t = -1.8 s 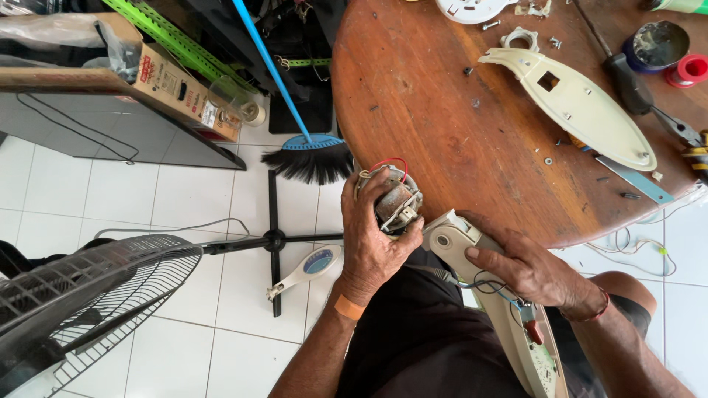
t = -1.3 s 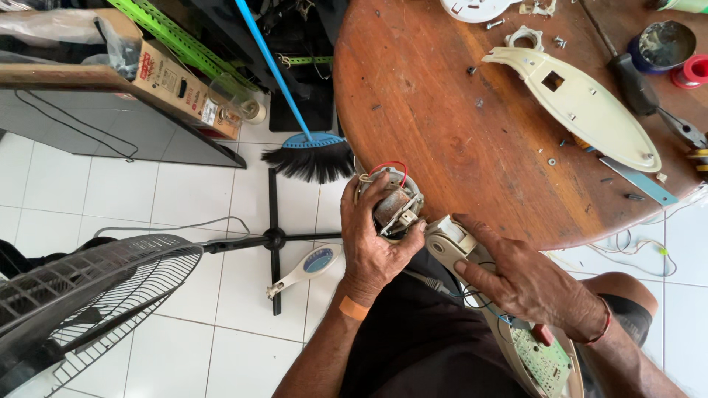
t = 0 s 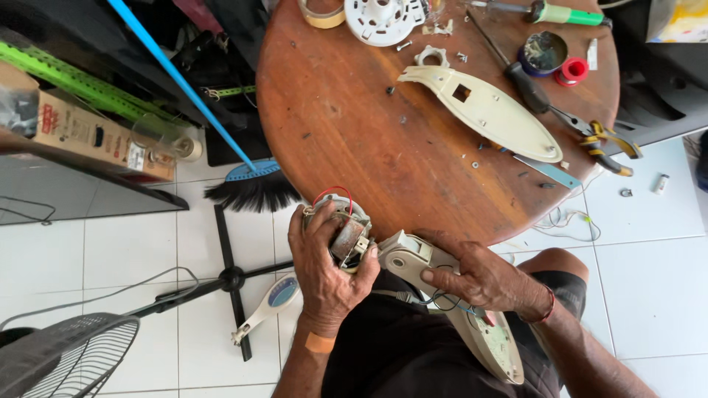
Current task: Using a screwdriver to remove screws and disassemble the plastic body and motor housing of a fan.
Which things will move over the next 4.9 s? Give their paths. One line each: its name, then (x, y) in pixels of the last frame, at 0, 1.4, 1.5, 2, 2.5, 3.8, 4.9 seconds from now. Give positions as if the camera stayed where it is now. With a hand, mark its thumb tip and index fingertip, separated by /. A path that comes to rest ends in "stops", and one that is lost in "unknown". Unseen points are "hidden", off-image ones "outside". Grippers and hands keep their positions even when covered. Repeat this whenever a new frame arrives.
fan motor with cream plastic neck housing: (400, 263) (407, 231) (406, 231) (405, 229) (406, 228) (406, 233) (395, 236)
cream oval plastic cover: (489, 113) (478, 99) (478, 100) (463, 102) (351, 107) (370, 119) (370, 119)
left hand: (377, 246)/(341, 220) (367, 200)/(327, 178) (367, 199)/(328, 179) (367, 200)/(329, 181) (368, 200)/(329, 181) (367, 199)/(334, 185) (363, 208)/(333, 183)
right hand: (425, 272)/(410, 232) (479, 141)/(487, 100) (480, 141)/(488, 102) (450, 149)/(483, 98) (329, 143)/(363, 95) (484, 130)/(486, 127) (380, 210)/(377, 185)

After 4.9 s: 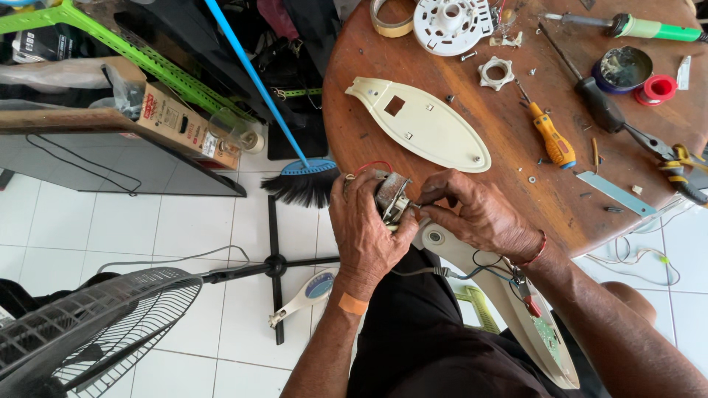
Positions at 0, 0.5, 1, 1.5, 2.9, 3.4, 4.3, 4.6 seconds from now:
orange-handled screwdriver: (549, 133) (549, 133) (549, 133) (549, 133) (482, 244) (487, 245) (473, 247) (477, 244)
right hand: (425, 212)/(425, 188) (421, 210)/(417, 189) (417, 208)/(419, 206) (510, 141)/(522, 123) (503, 263)/(496, 241) (519, 277)/(531, 246) (496, 274)/(506, 247) (514, 241)/(493, 253)

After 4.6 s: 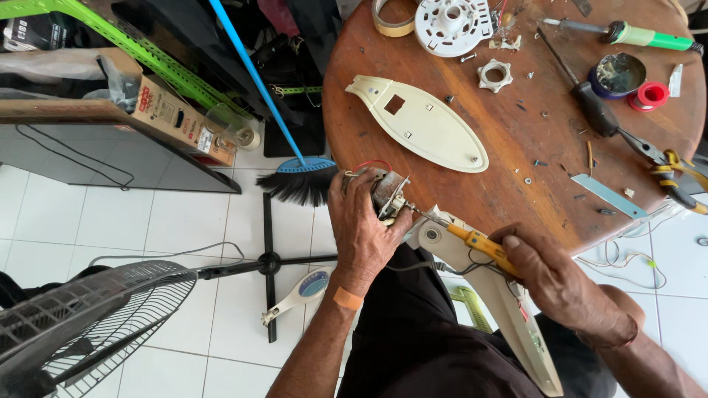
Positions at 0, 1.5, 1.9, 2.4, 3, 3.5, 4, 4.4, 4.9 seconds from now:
orange-handled screwdriver: (476, 240) (450, 227) (450, 223) (454, 225) (455, 228) (453, 227) (452, 228) (443, 228) (442, 229)
right hand: (511, 239)/(490, 251) (464, 247)/(456, 226) (476, 246)/(469, 226) (472, 238)/(467, 221) (466, 253)/(471, 219) (463, 245)/(465, 221) (461, 244)/(463, 231) (464, 231)/(445, 236) (464, 231)/(446, 229)

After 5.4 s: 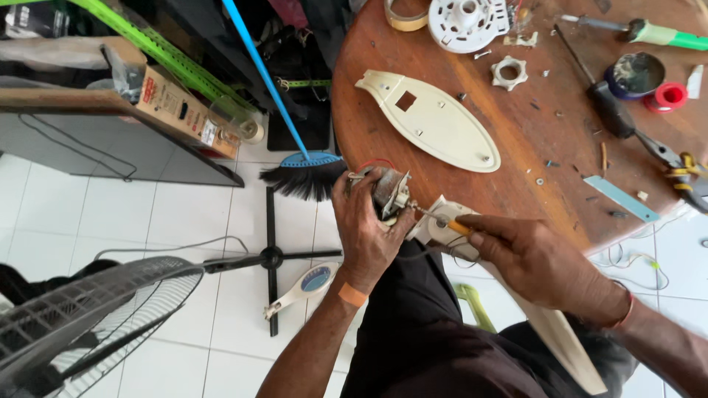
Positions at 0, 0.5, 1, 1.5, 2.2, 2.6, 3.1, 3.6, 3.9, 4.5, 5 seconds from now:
orange-handled screwdriver: (460, 229) (448, 222) (450, 231) (447, 237) (462, 244) (451, 237) (449, 232) (443, 228) (462, 239) (460, 235) (450, 229)
right hand: (475, 238)/(460, 222) (486, 241)/(453, 222) (473, 249)/(462, 229) (474, 257)/(457, 236) (458, 261)/(463, 236) (465, 245)/(442, 236) (463, 252)/(450, 226) (485, 249)/(450, 229) (458, 256)/(462, 232) (459, 250)/(459, 230) (462, 238)/(445, 222)

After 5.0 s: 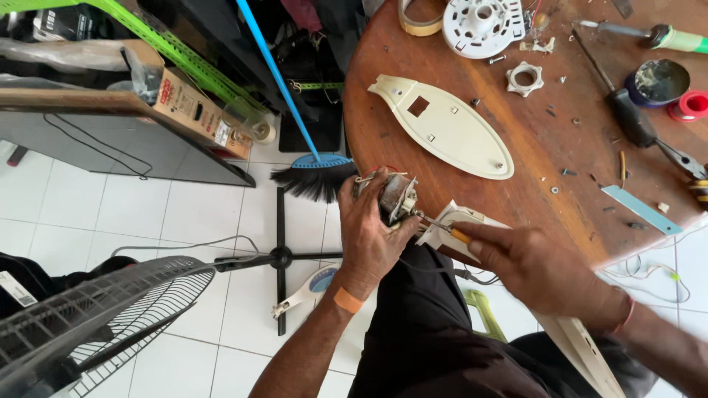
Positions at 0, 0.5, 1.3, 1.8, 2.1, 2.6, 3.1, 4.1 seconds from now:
fan motor with cream plastic neck housing: (449, 230) (447, 229) (447, 231) (452, 243) (450, 246) (449, 249) (450, 254) (446, 275)
orange-handled screwdriver: (461, 237) (470, 235) (453, 233) (590, 154) (563, 173) stops
left hand: (419, 214)/(386, 173) (415, 213)/(385, 171) (415, 214)/(389, 176) (421, 220)/(394, 173) (423, 222)/(402, 184) (426, 227)/(401, 184) (440, 258)/(406, 176) (332, 248)/(353, 190)
right hand: (473, 245)/(456, 229) (489, 254)/(456, 228) (470, 259)/(453, 227) (594, 174)/(594, 144) (535, 211)/(550, 179) (483, 303)/(498, 252) (472, 301)/(488, 254) (481, 334)/(507, 291)

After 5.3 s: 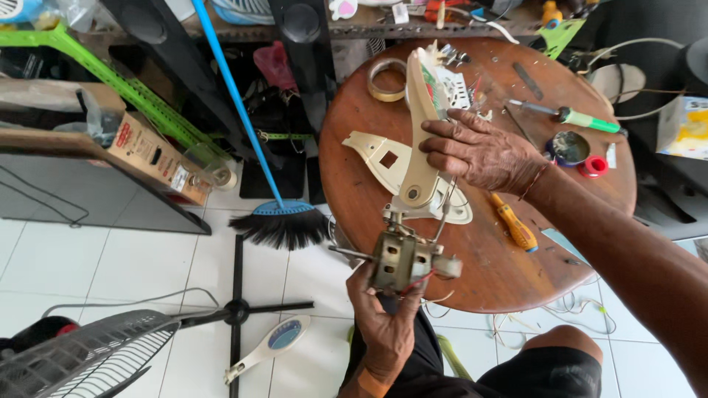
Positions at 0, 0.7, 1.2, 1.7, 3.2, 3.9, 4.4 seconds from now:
dark capacitor with wires: hidden hidden hidden hidden (497, 301) (500, 315) (489, 334)
left hand: (420, 286)/(374, 263) (423, 292)/(388, 256) (403, 307)/(368, 277) (384, 306)/(363, 282) (491, 306)/(506, 275) (518, 340)/(533, 291) (494, 326)/(480, 280)
right hand: (445, 158)/(429, 156) (457, 150)/(412, 131) (490, 75)/(457, 65) (502, 67)/(489, 69) (540, 265)/(528, 265) (508, 311)/(492, 286) (499, 324)/(486, 309)

